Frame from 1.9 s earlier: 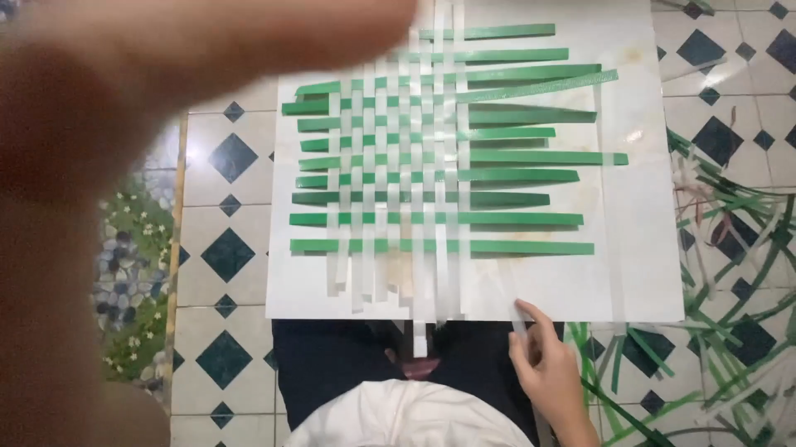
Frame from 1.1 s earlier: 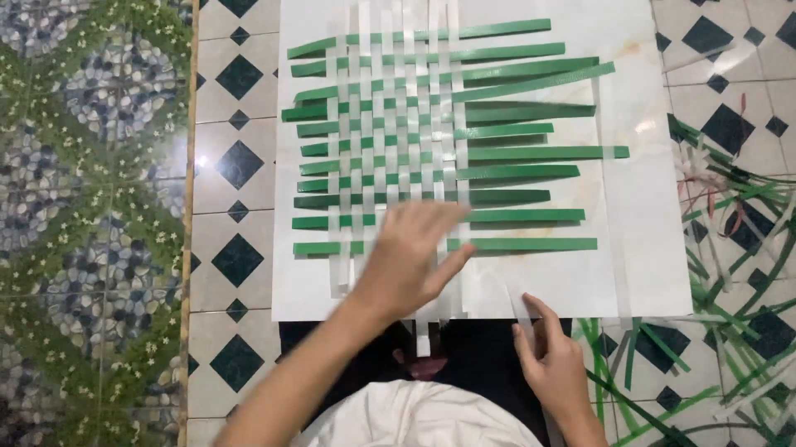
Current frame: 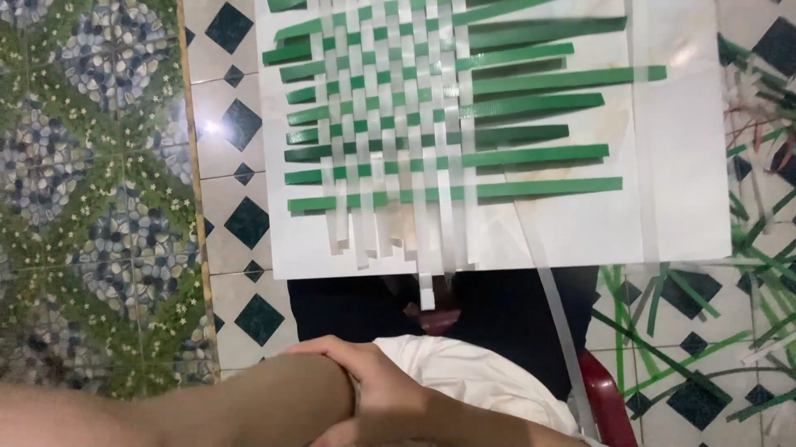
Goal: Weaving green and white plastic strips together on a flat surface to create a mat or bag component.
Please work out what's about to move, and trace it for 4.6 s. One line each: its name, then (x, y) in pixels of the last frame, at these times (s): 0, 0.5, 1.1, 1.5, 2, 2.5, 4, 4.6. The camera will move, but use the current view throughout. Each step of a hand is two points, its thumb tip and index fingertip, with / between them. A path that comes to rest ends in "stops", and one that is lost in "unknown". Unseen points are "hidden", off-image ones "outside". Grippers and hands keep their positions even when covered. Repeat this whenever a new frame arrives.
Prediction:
translucent white plastic strip: (556, 310) (556, 310) (552, 300) (560, 298) (567, 294) (540, 271) (545, 265) (525, 257)
left hand: (349, 393)/(364, 366) (219, 364)/(206, 352) (301, 361)/(314, 366) (483, 215)/(482, 192) (486, 202)/(477, 161) (474, 169)/(476, 143) (493, 183)/(484, 147) (487, 177)/(475, 146)
right hand: outside/(283, 362) (504, 392)/(499, 377) (556, 346)/(571, 332) (562, 331)/(578, 317) (578, 333)/(572, 325) (540, 293)/(542, 277) (552, 280)/(552, 263) (524, 251)/(526, 231)

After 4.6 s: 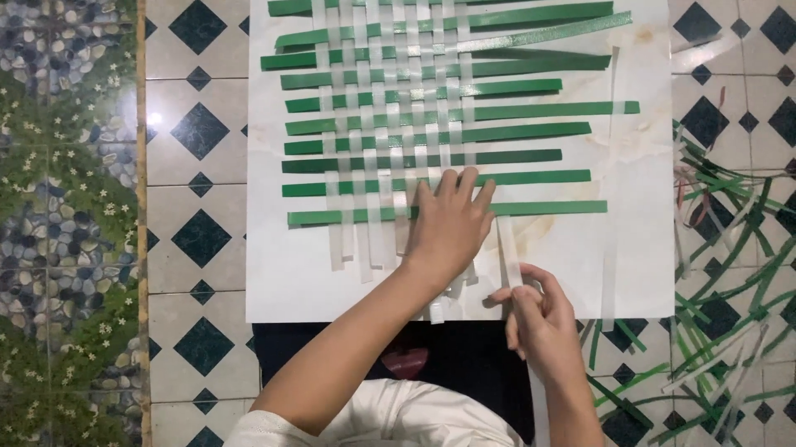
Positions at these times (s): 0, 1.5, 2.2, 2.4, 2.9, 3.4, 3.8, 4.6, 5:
translucent white plastic strip: (517, 293) (514, 302) (524, 332) (533, 334) (534, 336) (533, 333) stops
left hand: (486, 210)/(479, 179) (482, 212)/(488, 183) (472, 191)/(485, 170) (478, 181)/(483, 161) (477, 185)/(487, 158) (478, 185)/(486, 157) (487, 177)/(486, 152) (494, 177)/(499, 143) (493, 167)/(497, 136)
right hand: (519, 288)/(518, 266) (515, 260)/(515, 245) (506, 212)/(507, 179) (498, 210)/(494, 181) (497, 206)/(499, 176) (485, 208)/(500, 179) (484, 208)/(496, 176) (484, 209)/(501, 175) (490, 200)/(508, 169)

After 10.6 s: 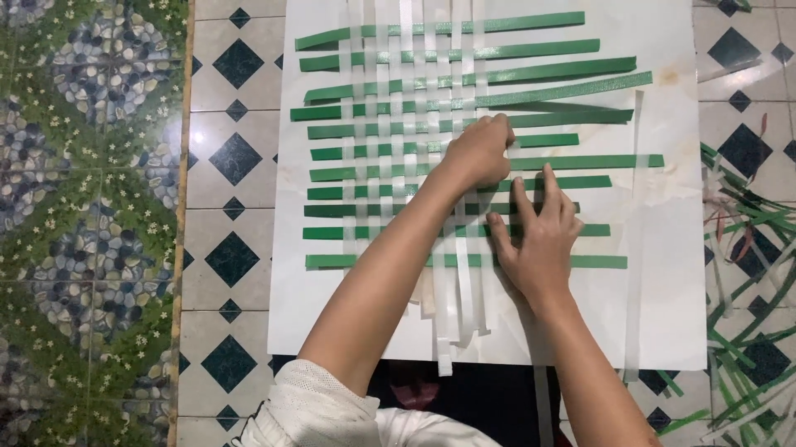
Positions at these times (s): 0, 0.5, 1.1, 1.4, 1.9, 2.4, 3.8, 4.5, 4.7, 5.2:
translucent white plastic strip: (536, 325) (533, 321) (529, 318) (529, 320) (529, 319) (528, 307) (527, 295) stops
left hand: (492, 159)/(506, 148) (497, 167)/(509, 139) (505, 169)/(509, 135) (504, 167)/(508, 131) (500, 165)/(511, 131) (496, 138)/(504, 111) (498, 121)/(504, 121) (496, 125)/(504, 115) (502, 126)/(504, 111) (501, 103)/(501, 109)
right hand: (489, 214)/(513, 183) (488, 216)/(516, 181) (484, 218)/(517, 179) (484, 218)/(516, 181) (490, 213)/(519, 175) (498, 176)/(517, 139) (486, 176)/(514, 147) (490, 172)/(511, 147) (491, 171)/(511, 147) (487, 177)/(509, 144)

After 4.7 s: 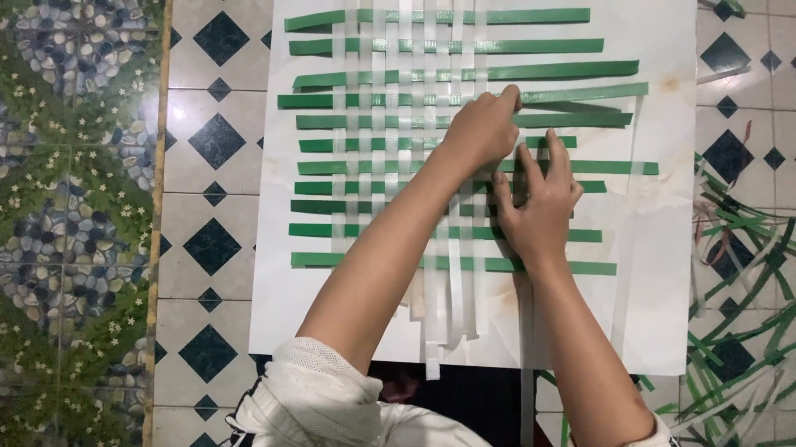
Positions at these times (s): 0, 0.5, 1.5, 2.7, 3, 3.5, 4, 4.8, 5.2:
translucent white plastic strip: (525, 296) (527, 295) (521, 294) (515, 255) (515, 252) (513, 253) (515, 255) (511, 222) (511, 216)
left hand: (509, 123)/(511, 107) (508, 98)/(507, 104) (503, 118)/(516, 97) (485, 73)/(511, 36) (484, 87)/(517, 39) (483, 86)/(510, 38) (483, 85)/(510, 32) (491, 70)/(495, 58) (489, 60)/(494, 47)
right hand: (496, 170)/(517, 146) (492, 177)/(516, 144) (484, 180)/(520, 141) (478, 179)/(511, 144) (474, 183)/(508, 148) (472, 191)/(508, 153) stops

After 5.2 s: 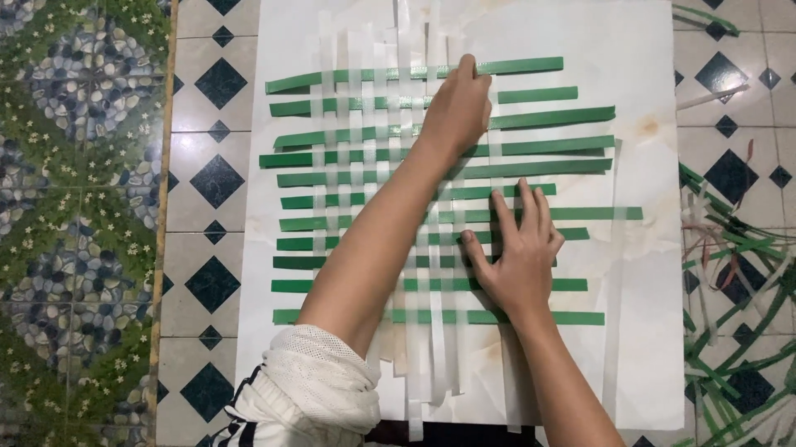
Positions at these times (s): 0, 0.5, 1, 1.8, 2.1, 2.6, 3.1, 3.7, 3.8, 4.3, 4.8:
translucent white plastic strip: (504, 251) (503, 248) (503, 234) (499, 224) (496, 222) (492, 219) (491, 219) (491, 216) (490, 218) (491, 216) (493, 209)
left hand: (477, 100)/(481, 89) (479, 91)/(487, 48) (458, 77)/(456, 41) (428, 106)/(410, 71) (428, 104)/(411, 74) (426, 105)/(413, 82) (425, 104)/(402, 66) (425, 105)/(406, 62) (425, 105)/(404, 64) (421, 102)/(406, 68) (468, 192)/(449, 121)
right hand: (464, 234)/(495, 194) (461, 233)/(498, 186) (465, 230)/(499, 186) (466, 230)/(497, 188) (460, 235)/(497, 190) (461, 237)/(494, 191) (466, 233)/(489, 191) (466, 230)/(490, 187) (466, 230)/(489, 187) (466, 230)/(488, 188) (526, 207)/(517, 187)

